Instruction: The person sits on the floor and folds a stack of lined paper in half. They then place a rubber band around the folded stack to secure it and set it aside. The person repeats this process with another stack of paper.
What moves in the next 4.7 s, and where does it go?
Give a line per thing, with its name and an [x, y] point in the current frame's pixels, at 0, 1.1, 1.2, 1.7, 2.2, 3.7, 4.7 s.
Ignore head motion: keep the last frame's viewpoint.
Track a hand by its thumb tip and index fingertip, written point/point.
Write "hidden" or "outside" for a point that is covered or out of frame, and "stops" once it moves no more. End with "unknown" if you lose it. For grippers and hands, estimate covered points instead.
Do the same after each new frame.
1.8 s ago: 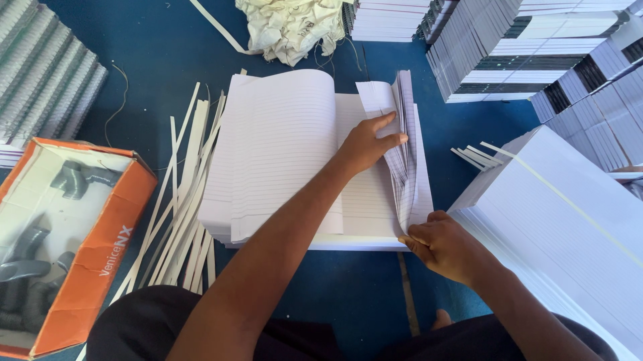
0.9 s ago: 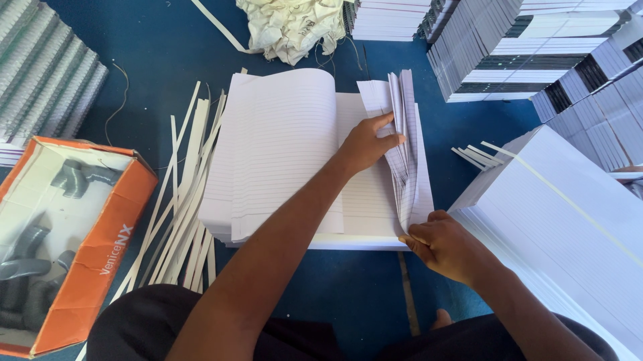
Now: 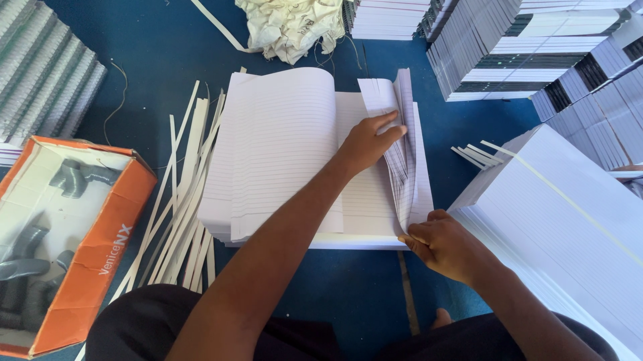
left hand: [403, 130]/[395, 113] [396, 140]/[383, 96] [393, 140]/[388, 91] [410, 135]/[395, 112] [408, 138]/[395, 111] [412, 141]/[398, 114] [405, 143]/[399, 115]

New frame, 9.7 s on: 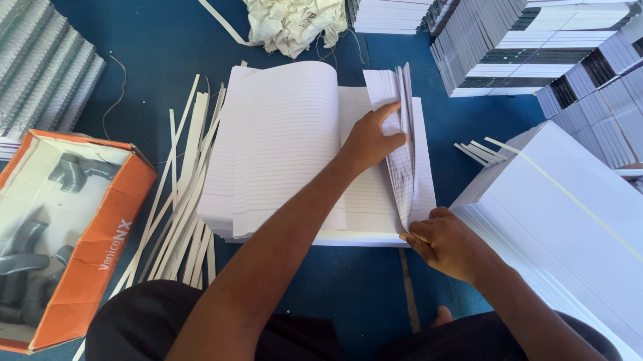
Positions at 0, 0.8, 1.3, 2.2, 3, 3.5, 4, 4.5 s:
left hand: [405, 138]/[400, 99] [415, 136]/[402, 113] [413, 137]/[402, 113] [407, 138]/[401, 112] [402, 138]/[403, 110] [415, 137]/[403, 118] [412, 137]/[404, 120] [399, 134]/[396, 112]
right hand: [407, 244]/[405, 236] [408, 246]/[403, 235] [409, 245]/[404, 234] [408, 244]/[404, 234] [408, 244]/[403, 233] [408, 246]/[404, 236] [407, 244]/[408, 240] [422, 220]/[448, 234]

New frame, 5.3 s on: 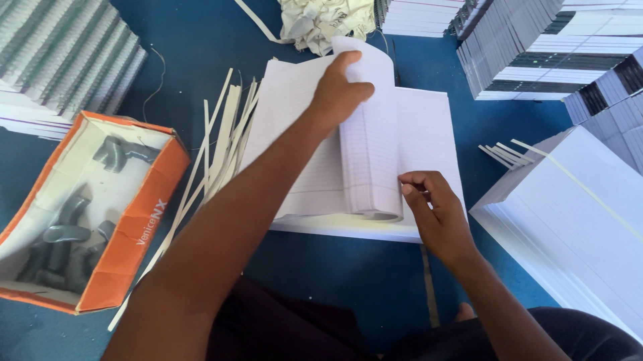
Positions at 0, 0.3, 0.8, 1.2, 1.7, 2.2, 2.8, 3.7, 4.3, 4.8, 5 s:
sheaf of lined paper: [369, 135] [341, 133] [335, 133] [339, 142] [335, 127] stops
left hand: [367, 91]/[357, 57] [331, 88]/[322, 52] [315, 100]/[306, 66] [368, 90]/[376, 81] [427, 156]/[441, 154] [431, 156]/[438, 158] [430, 161]/[434, 161] [430, 161]/[435, 161] [431, 161]/[435, 158] [434, 156]/[438, 141] [433, 148]/[433, 133]
right hand: [407, 187]/[402, 180] [384, 187]/[379, 177] [334, 200]/[340, 175] [332, 206]/[333, 179] [328, 217]/[333, 185] [408, 202]/[411, 187] [450, 211]/[460, 212] [457, 205]/[465, 203] [464, 211]/[454, 235] [464, 210]/[465, 236] [457, 200]/[464, 229]

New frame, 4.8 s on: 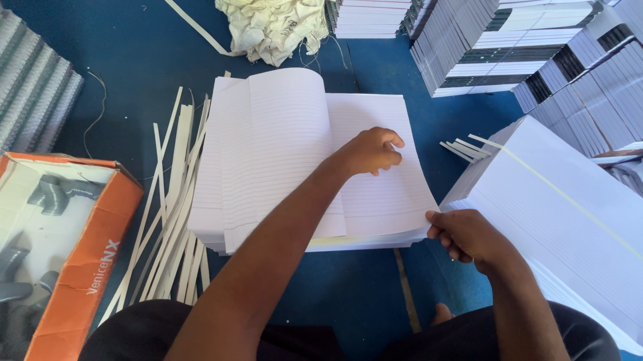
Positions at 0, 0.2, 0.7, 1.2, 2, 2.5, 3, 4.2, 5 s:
sheaf of lined paper: [384, 174] [386, 172] [394, 155] [396, 152] stops
left hand: [397, 162]/[399, 146] [395, 154]/[394, 138] [379, 126]/[379, 119] [373, 113]/[374, 116] [390, 122]/[372, 120] [388, 122]/[371, 120] [382, 131]/[360, 90] [388, 121]/[383, 110] [387, 115]/[381, 117]
right hand: [432, 212]/[436, 238] [424, 205]/[434, 233] [392, 224]/[407, 238] [396, 232]/[409, 243] [401, 236]/[402, 237] stops

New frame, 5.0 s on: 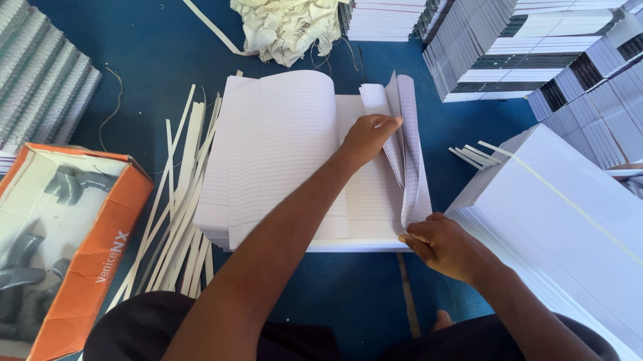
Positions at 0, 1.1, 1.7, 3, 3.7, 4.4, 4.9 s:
left hand: [400, 121]/[394, 123] [398, 133]/[396, 126] [393, 130]/[394, 122] [397, 139]/[394, 119] [412, 132]/[393, 123] [403, 135]/[398, 126] [398, 133]/[387, 100]

